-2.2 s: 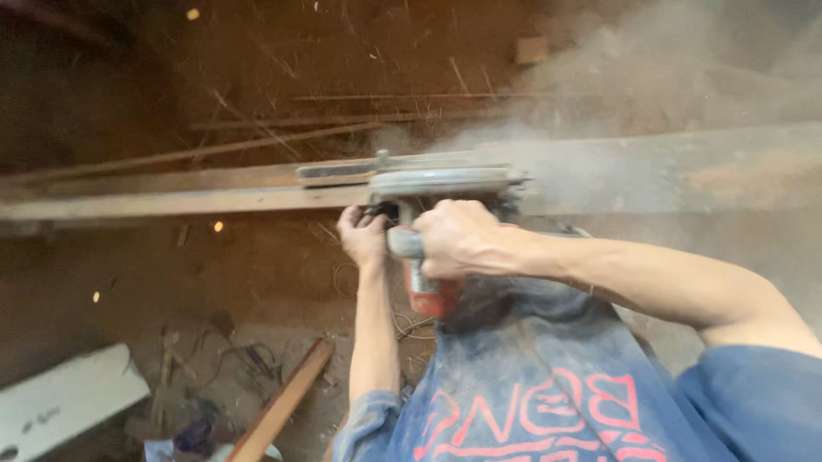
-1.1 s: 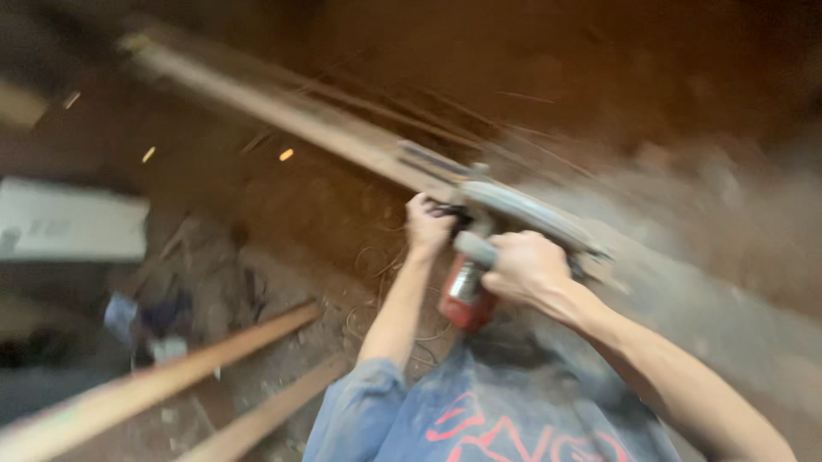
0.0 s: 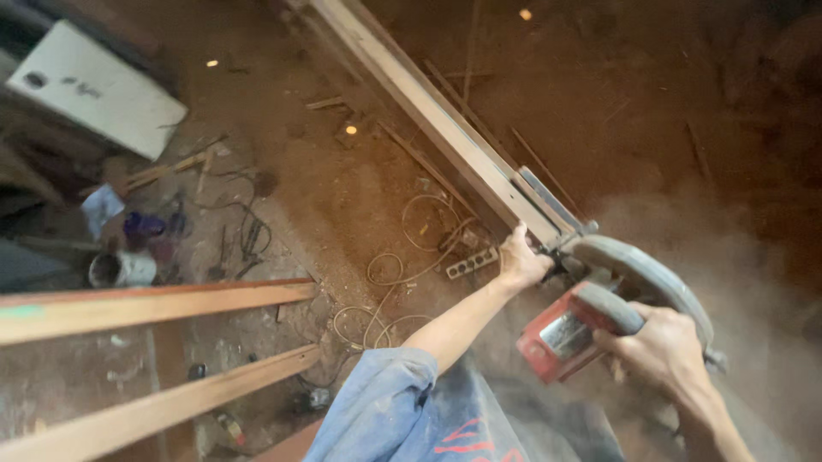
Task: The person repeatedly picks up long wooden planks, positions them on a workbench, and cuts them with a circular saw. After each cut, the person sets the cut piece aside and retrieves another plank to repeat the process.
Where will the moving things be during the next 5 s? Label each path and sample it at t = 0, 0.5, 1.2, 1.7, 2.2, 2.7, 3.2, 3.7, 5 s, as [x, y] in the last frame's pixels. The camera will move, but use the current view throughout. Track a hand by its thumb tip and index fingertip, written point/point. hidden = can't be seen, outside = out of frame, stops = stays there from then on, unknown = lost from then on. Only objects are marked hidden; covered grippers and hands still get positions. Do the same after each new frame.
red and grey circular saw: [601, 308] [596, 296] [563, 285] [531, 261] [521, 255] [517, 246] [510, 219] [495, 198] [459, 158]
left hand: [553, 257]/[519, 220] [546, 253]/[521, 221] [523, 244]/[517, 244] [499, 226]/[501, 233] [490, 221]/[471, 181] [484, 213]/[465, 174] [476, 194]/[449, 157] [468, 178]/[452, 154] [439, 149]/[428, 130]
right hand: [600, 333]/[607, 327] [590, 316]/[602, 307] [557, 303]/[566, 290] [532, 283]/[537, 272] [523, 276]/[527, 263] [518, 270]/[522, 256] [496, 223]/[504, 218] [476, 204]/[488, 191] [437, 157]/[449, 149]

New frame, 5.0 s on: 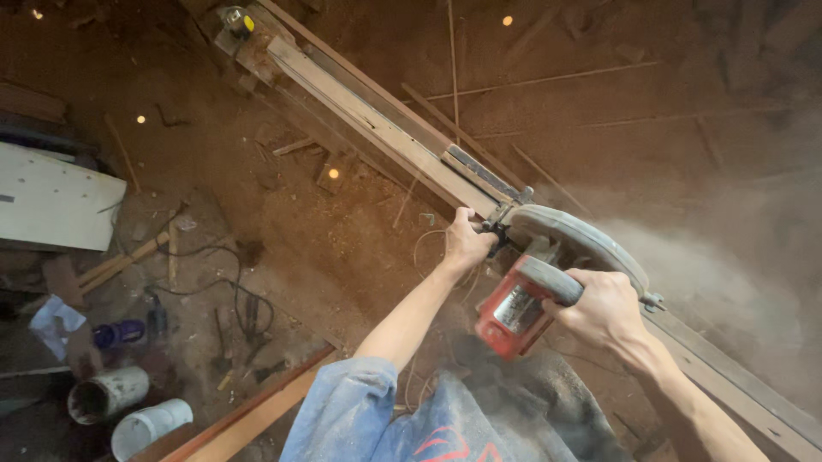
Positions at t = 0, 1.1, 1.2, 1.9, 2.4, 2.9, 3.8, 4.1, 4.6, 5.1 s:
red and grey circular saw: [542, 267] [519, 264] [514, 264] [491, 248] [468, 230] [452, 212] [433, 193] [421, 189] [400, 174] [384, 161]
left hand: [494, 238]/[472, 212] [472, 231]/[467, 226] [470, 229]/[465, 224] [451, 211]/[445, 209] [431, 196]/[429, 193] [416, 183]/[416, 182] [404, 171]/[403, 169] [394, 165]/[394, 162] [376, 150]/[376, 148] [361, 140]/[362, 136]
right hand: [547, 302]/[552, 284] [517, 285]/[523, 273] [511, 285]/[517, 268] [489, 267]/[496, 247] [466, 250]/[474, 230] [445, 227]/[453, 212] [418, 200]/[428, 194] [411, 197]/[420, 190] [388, 182]/[397, 171] [369, 171]/[377, 159]

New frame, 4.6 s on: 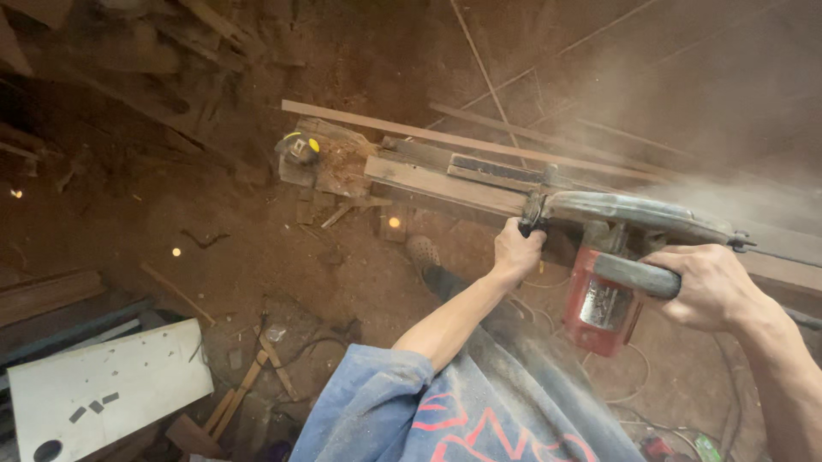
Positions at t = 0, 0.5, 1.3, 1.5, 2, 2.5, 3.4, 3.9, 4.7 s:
red and grey circular saw: [614, 259] [586, 252] [541, 245] [525, 247] [486, 236] [477, 230] [449, 225] [408, 210] [378, 191]
left hand: [541, 231]/[526, 223] [517, 227]/[501, 215] [480, 222]/[467, 212] [465, 223]/[454, 212] [433, 212]/[427, 204] [425, 207]/[418, 192] [402, 205]/[396, 195] [373, 190]/[379, 187] [351, 158]/[363, 160]
right hand: [642, 289]/[640, 271] [610, 285]/[607, 266] [573, 279]/[551, 253] [550, 285]/[535, 256] [505, 272]/[501, 253] [495, 264]/[483, 242] [465, 256]/[445, 228] [407, 244]/[408, 226] [361, 220]/[373, 208]

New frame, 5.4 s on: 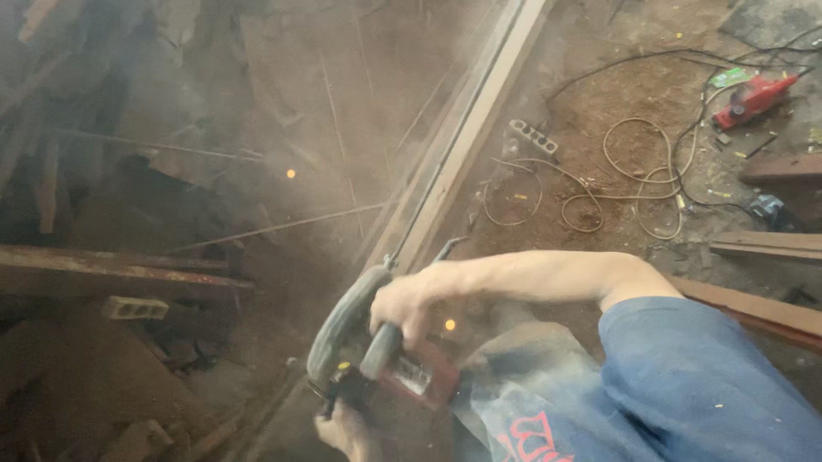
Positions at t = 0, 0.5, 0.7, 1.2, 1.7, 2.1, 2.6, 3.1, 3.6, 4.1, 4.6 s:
red and grey circular saw: [379, 349] [465, 296] [525, 254] [713, 144] [772, 34] outside outside [638, 32] [617, 49] stops
left hand: [339, 387]/[329, 387] [406, 306]/[387, 294] [472, 237]/[455, 227] [624, 129]/[609, 124] [614, 43]/[601, 49] [627, 12]/[613, 21] outside/[675, 9] [662, 40]/[650, 50] [652, 63]/[640, 75] [664, 23]/[652, 31] outside/[536, 32]
right hand: [412, 344]/[384, 345] [531, 324]/[506, 301] [608, 272]/[589, 246] [752, 140]/[753, 118] [794, 3]/outside outside outside [650, 30]/[637, 32] [642, 48]/[629, 47] [662, 25]/[653, 26] outside

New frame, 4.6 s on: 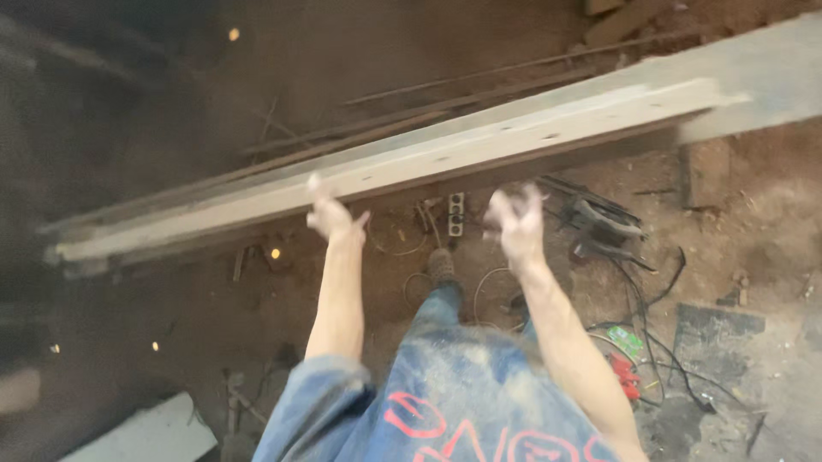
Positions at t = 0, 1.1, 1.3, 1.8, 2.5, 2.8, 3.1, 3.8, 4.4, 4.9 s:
pale wooden plank with a dark knot: [398, 169] [384, 233] [372, 261] [296, 401] outside outside outside outside outside outside
left hand: [317, 180]/[313, 213] [375, 250]/[375, 241] [374, 285]/[372, 268] [341, 349]/[333, 344] [334, 448]/[326, 445] outside outside outside outside outside
right hand: [499, 198]/[527, 185] [526, 202]/[524, 178] [477, 188]/[468, 171] [220, 400]/[206, 397] outside outside outside outside outside outside

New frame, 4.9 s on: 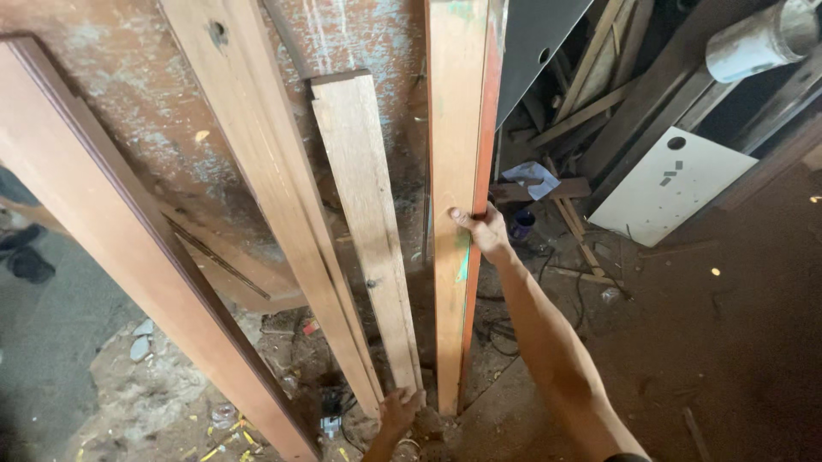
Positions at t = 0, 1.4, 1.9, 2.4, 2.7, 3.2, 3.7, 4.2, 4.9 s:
wooden plank with red edge and green paint mark: [460, 212] outside outside outside outside outside outside stops
left hand: [426, 386]/[406, 383] outside outside outside outside outside outside outside outside
right hand: [452, 212]/[461, 207] outside outside outside outside outside outside outside outside

